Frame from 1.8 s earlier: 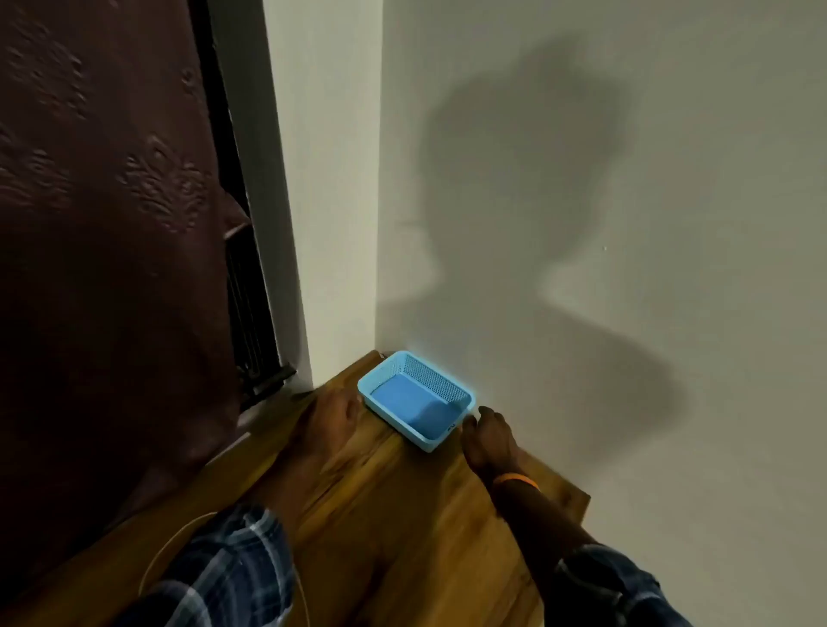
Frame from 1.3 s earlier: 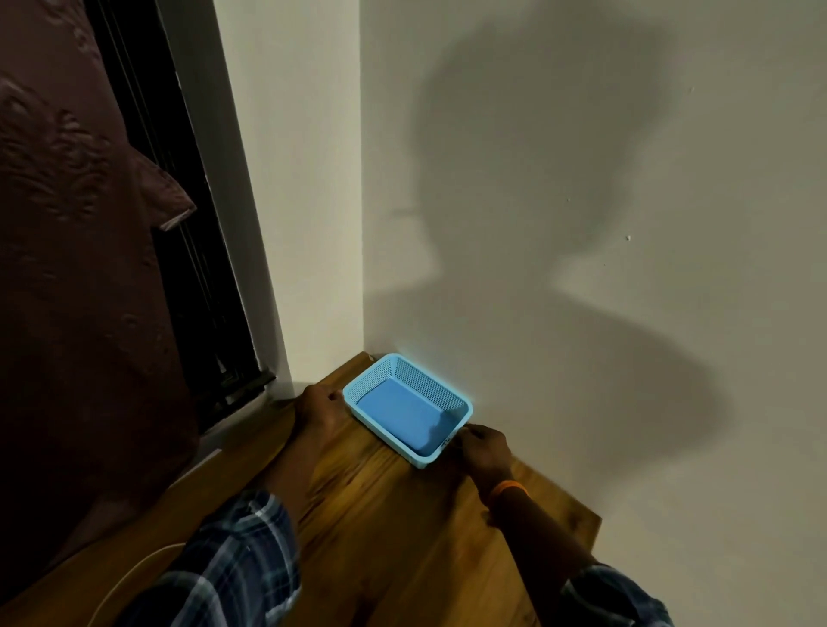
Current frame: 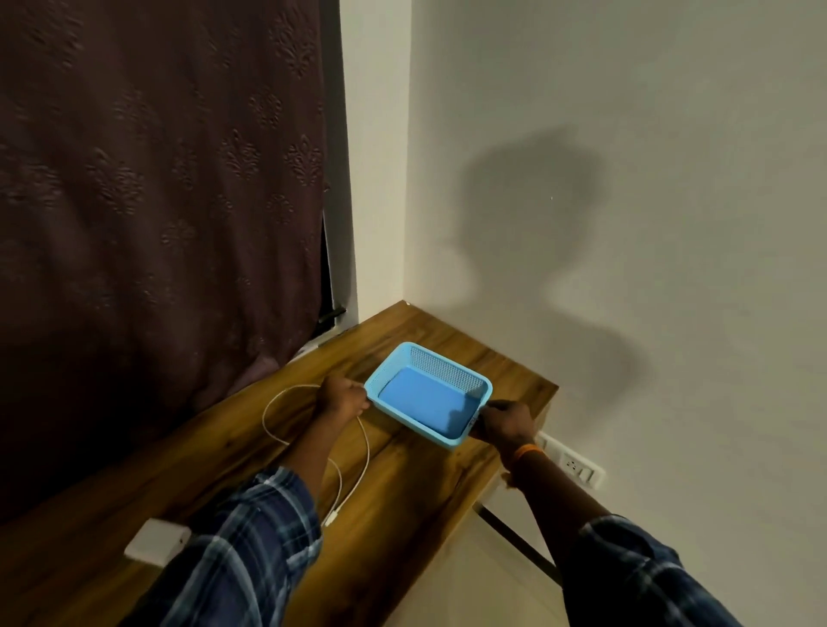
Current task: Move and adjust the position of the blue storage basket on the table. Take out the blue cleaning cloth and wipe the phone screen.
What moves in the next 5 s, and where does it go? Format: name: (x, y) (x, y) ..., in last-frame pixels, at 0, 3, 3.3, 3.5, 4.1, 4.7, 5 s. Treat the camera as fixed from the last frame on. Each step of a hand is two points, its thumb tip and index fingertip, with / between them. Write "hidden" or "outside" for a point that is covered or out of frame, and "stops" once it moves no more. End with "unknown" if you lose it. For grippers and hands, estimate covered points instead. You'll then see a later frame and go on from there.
light blue plastic basket: (428, 394) (400, 479) stops
blue cleaning cloth: (426, 401) hidden (424, 387) (384, 354) (364, 272) (256, 214) (249, 199)
black smartphone: hidden hidden (248, 472) (248, 398) (267, 310) (274, 306) (255, 303)

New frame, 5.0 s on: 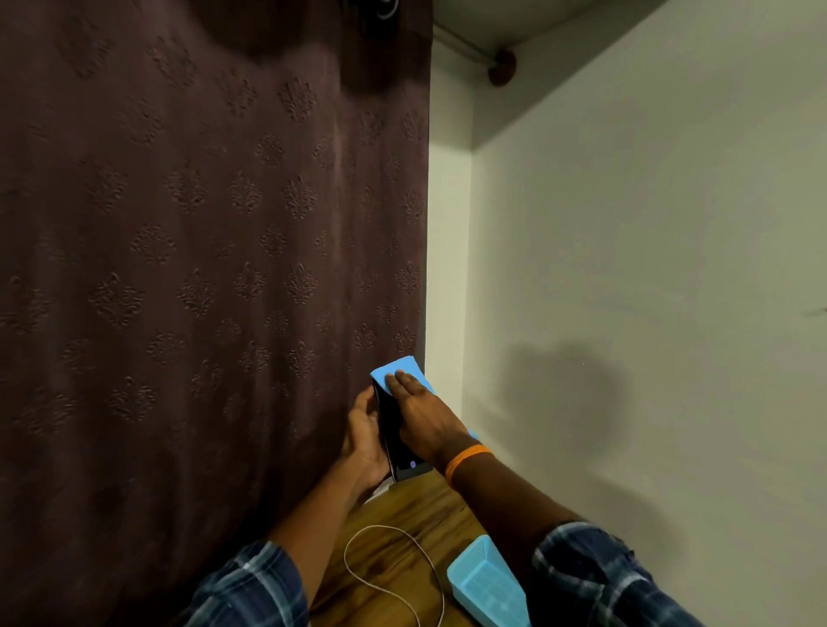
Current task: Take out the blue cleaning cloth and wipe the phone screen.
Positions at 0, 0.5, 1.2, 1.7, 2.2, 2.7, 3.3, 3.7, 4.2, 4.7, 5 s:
blue cleaning cloth: (402, 374) (404, 381) (422, 416) (431, 420) (425, 321) (404, 355) (412, 376) (428, 394) (438, 412) (422, 343) (423, 365)
black smartphone: (397, 437) (391, 427) (387, 404) (388, 390) (404, 393) (403, 415) (392, 393) (398, 378) (401, 385) (417, 406) (408, 420)
left hand: (375, 388)/(406, 392) (369, 381)/(406, 386) (366, 382)/(398, 396) (366, 364)/(402, 377) (374, 360)/(407, 366) (382, 367)/(411, 366) (370, 361)/(410, 371) (378, 355)/(415, 368) (378, 359)/(411, 367) (387, 374)/(422, 374) (394, 374)/(424, 370)
right hand: (408, 414)/(392, 368) (405, 424)/(391, 377) (418, 458)/(398, 413) (437, 461)/(407, 418) (461, 357)/(438, 310) (411, 392)/(397, 355) (415, 422)/(397, 375) (446, 440)/(419, 391) (473, 450)/(434, 407) (451, 380)/(432, 333) (416, 393)/(401, 359)

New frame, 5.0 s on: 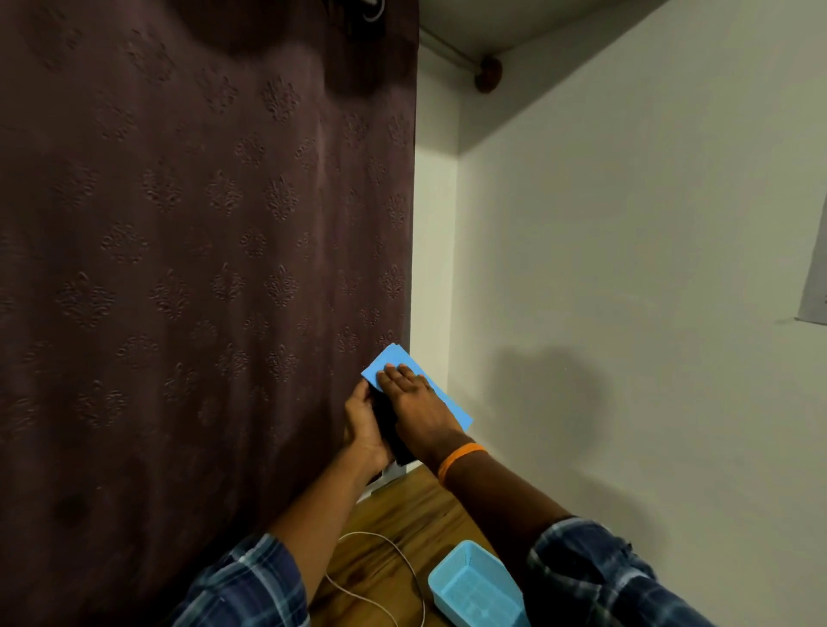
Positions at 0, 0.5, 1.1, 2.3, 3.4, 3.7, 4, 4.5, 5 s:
blue cleaning cloth: (404, 370) (420, 408) (442, 440) (406, 387) (416, 412) (412, 347) (398, 367) (412, 399) (433, 429)
black smartphone: (389, 425) (375, 397) (380, 400) (377, 424) (377, 398) (401, 413) (404, 434) (383, 420) (376, 399)
left hand: (375, 379)/(406, 375) (357, 379)/(387, 388) (357, 376)/(392, 385) (356, 375)/(397, 381) (352, 369)/(389, 377) (369, 379)/(407, 380) (383, 384)/(415, 377) (362, 381)/(399, 391) (354, 375)/(390, 383)
right hand: (397, 398)/(383, 364) (411, 440)/(385, 399) (438, 468)/(402, 435) (391, 419)/(377, 379) (464, 451)/(423, 404) (447, 390)/(422, 341) (410, 396)/(394, 362) (414, 437)/(389, 396) (445, 462)/(404, 426)

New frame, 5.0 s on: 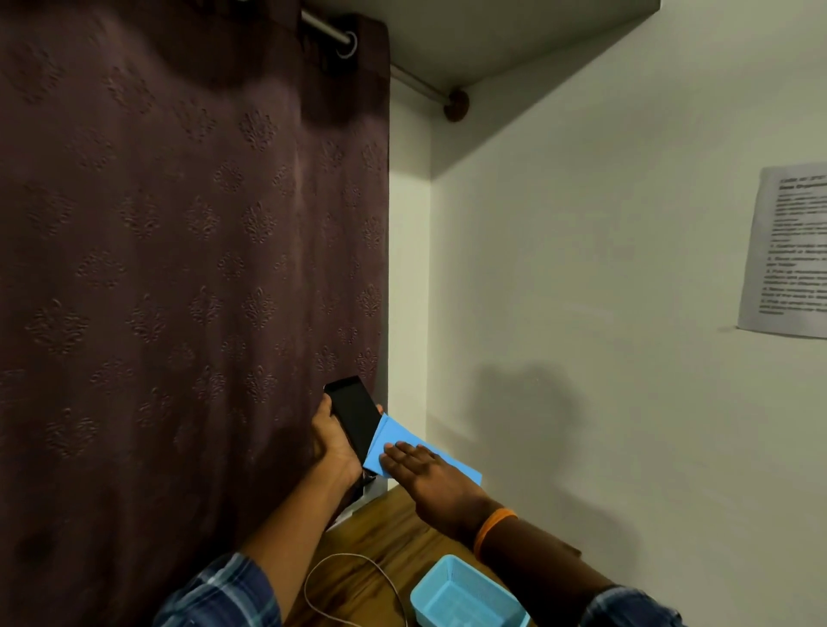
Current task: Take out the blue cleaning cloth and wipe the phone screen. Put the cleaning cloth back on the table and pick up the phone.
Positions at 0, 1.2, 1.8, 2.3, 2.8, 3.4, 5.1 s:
blue cleaning cloth: (410, 443) (384, 407) (404, 443) (420, 458) (413, 453) (400, 514) outside
black smartphone: (354, 416) (367, 451) (358, 422) (361, 424) (365, 457) (355, 516) outside
left hand: (332, 393)/(367, 400) (343, 407)/(380, 408) (335, 402)/(371, 409) (336, 399)/(371, 402) (330, 429)/(361, 429) (324, 483)/(353, 488) outside
right hand: (422, 475)/(382, 442) (383, 441)/(362, 403) (421, 480)/(381, 443) (442, 488)/(396, 458) (439, 485)/(417, 441) (424, 534)/(407, 495) outside

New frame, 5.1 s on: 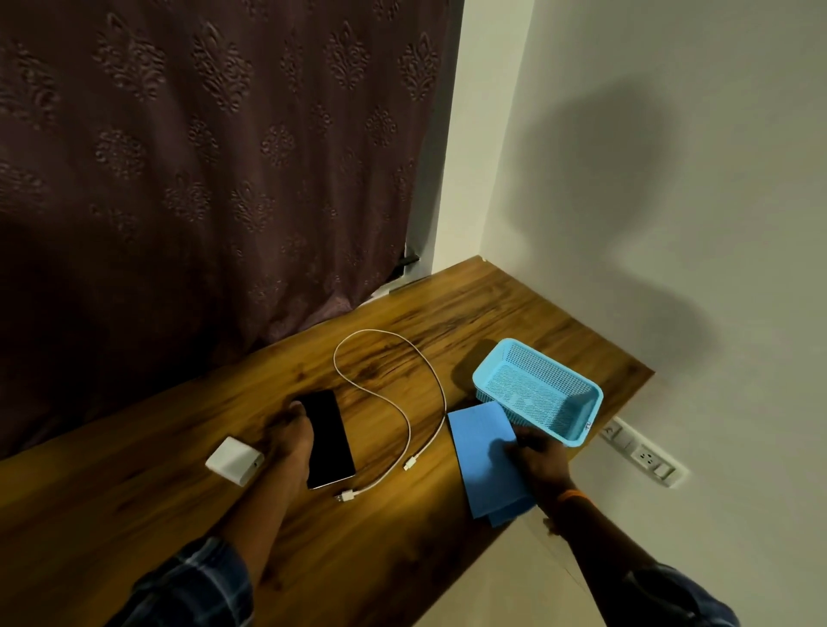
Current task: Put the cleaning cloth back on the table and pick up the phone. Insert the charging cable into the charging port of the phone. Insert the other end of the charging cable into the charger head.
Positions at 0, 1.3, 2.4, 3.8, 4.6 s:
black smartphone: (326, 438) (314, 445) (294, 482) (294, 482) hidden
white charging cable: (390, 398) (391, 392) (387, 374) (389, 371) (446, 261)
white charger head: (235, 460) (235, 460) (235, 460) (256, 427) outside
left hand: (298, 404)/(296, 415) (325, 438)/(320, 427) (347, 448)/(335, 434) (257, 442)/(258, 398) outside
right hand: (507, 449)/(504, 434) (380, 473)/(360, 448) (370, 430)/(351, 410) (368, 414)/(361, 401) outside

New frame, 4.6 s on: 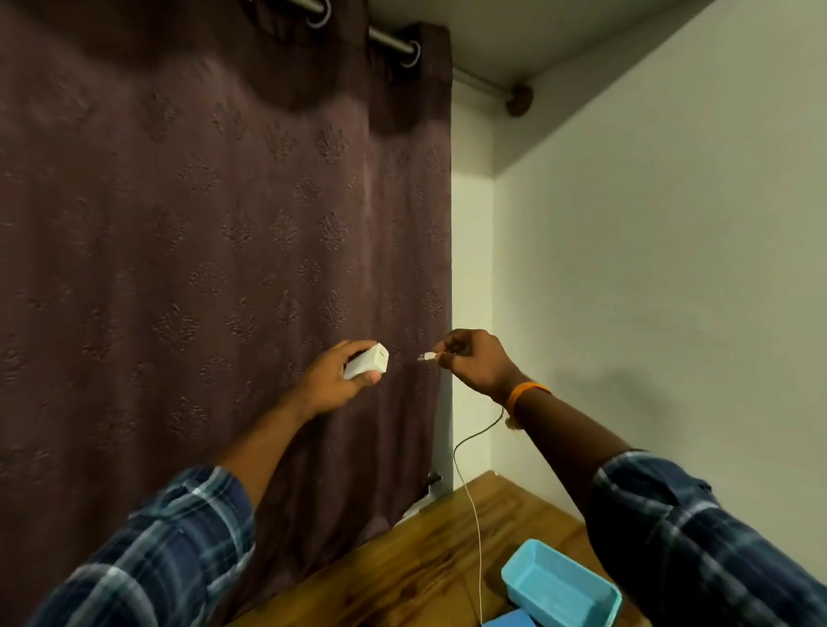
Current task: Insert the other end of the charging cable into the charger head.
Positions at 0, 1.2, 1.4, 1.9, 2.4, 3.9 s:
white charging cable: (461, 476) (411, 469) (423, 458) (483, 460) (460, 463) (482, 483)
white charger head: (367, 362) (388, 355) (390, 356) (401, 357) (409, 367) (409, 379)
left hand: (379, 377)/(376, 346) (396, 373)/(401, 339) (398, 372)/(402, 339) (409, 372)/(415, 340) (416, 381)/(422, 349) (415, 398)/(421, 363)
right hand: (442, 356)/(436, 355) (428, 343)/(425, 341) (434, 348)/(432, 339) (438, 354)/(433, 345) (449, 365)/(438, 357) (450, 367)/(442, 363)

